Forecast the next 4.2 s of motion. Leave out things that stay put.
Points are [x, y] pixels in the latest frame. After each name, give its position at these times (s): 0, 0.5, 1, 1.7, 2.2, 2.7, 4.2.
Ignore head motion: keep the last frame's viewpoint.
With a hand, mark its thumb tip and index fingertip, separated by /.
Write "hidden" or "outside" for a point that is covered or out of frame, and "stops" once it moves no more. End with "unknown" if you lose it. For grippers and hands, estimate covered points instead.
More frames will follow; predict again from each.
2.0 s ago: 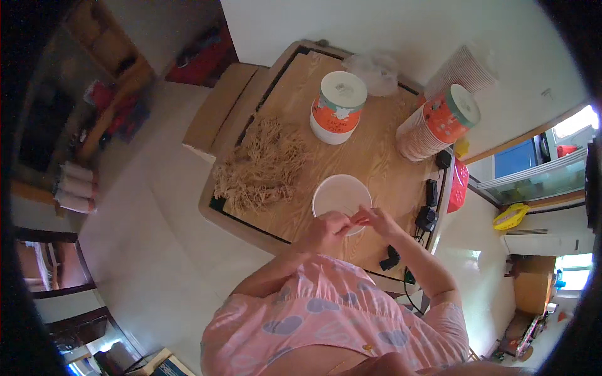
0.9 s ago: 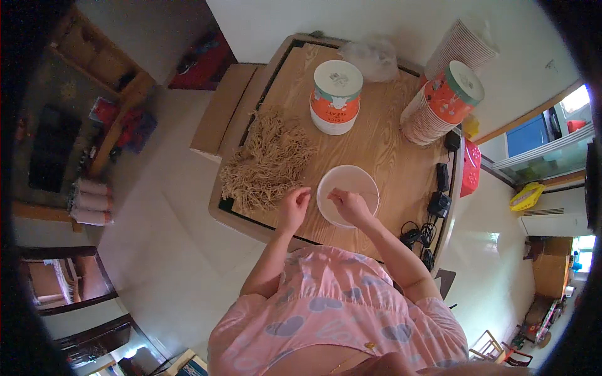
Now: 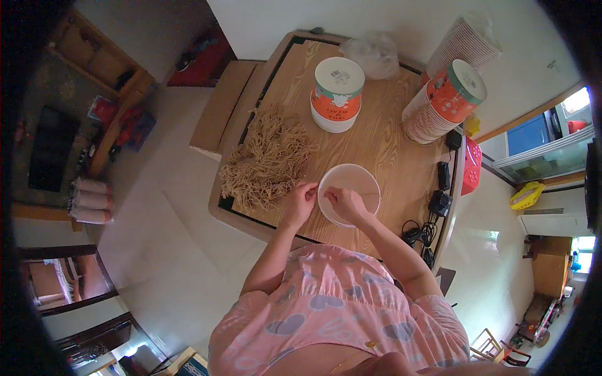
white paper bucket: [349, 195] [349, 194] [354, 195] [367, 224] [361, 228] [354, 230] [352, 231]
piece of brown twine: [367, 195] [368, 194] [374, 193] hidden hidden [354, 224] [347, 234]
left hand: [315, 194]/[316, 185] [314, 194]/[316, 186] [321, 193]/[321, 191] [340, 200]/[342, 202] [350, 191]/[349, 190] [352, 190]/[351, 187] [342, 198]/[340, 195]
right hand: [330, 195]/[330, 195] [328, 194]/[328, 193] [331, 202]/[335, 190] [361, 194]/[358, 191] [358, 194]/[359, 194] [353, 194]/[353, 194] [351, 193]/[352, 196]

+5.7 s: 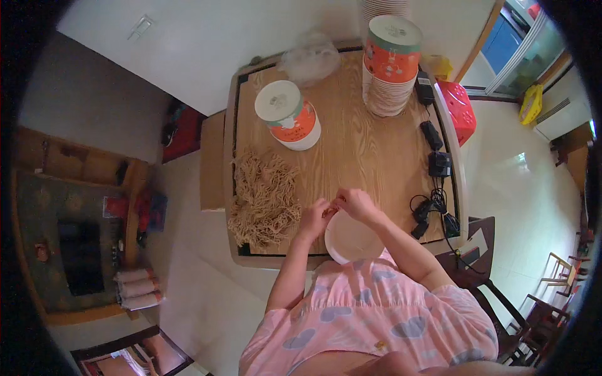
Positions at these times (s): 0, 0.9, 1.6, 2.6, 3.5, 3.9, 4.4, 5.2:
piece of brown twine: [357, 243] hidden [350, 235] stops
left hand: [333, 211]/[333, 207] [323, 204]/[327, 205] [326, 210]/[326, 206] stops
right hand: [338, 200]/[342, 201] [334, 208]/[335, 206] [333, 207]/[334, 204] [331, 208]/[335, 206] [327, 209]/[329, 201] [325, 210]/[328, 202] [329, 209]/[331, 202] [336, 209]/[336, 203]

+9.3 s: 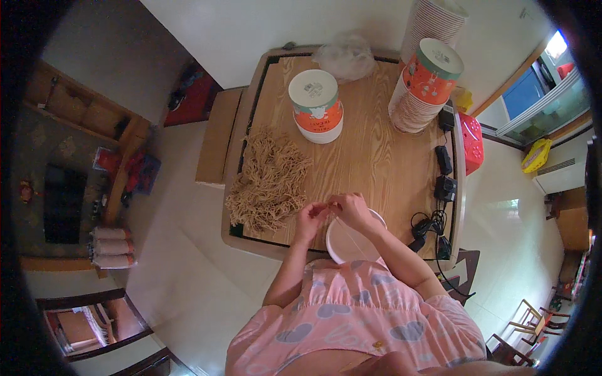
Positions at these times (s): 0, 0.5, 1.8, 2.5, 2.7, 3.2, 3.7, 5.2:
white paper bucket: [357, 236] [358, 236] [353, 238] [354, 238] [346, 239] [346, 239] [343, 222] [335, 230]
piece of brown twine: [350, 235] [351, 235] [350, 239] [344, 223] [339, 214] [338, 213] [346, 196] [341, 204]
left hand: [325, 210]/[324, 205] [323, 208]/[322, 206] [330, 215]/[329, 212] [327, 208]/[327, 205] [335, 208]/[331, 201] [331, 204]/[331, 206] [341, 212]/[340, 208] [336, 205]/[336, 204]
right hand: [334, 206]/[334, 203] [334, 208]/[333, 206] [339, 214]/[338, 211] [339, 210]/[340, 208] [341, 207]/[343, 205] [342, 207]/[344, 205] [354, 195]/[355, 195] [348, 205]/[347, 204]

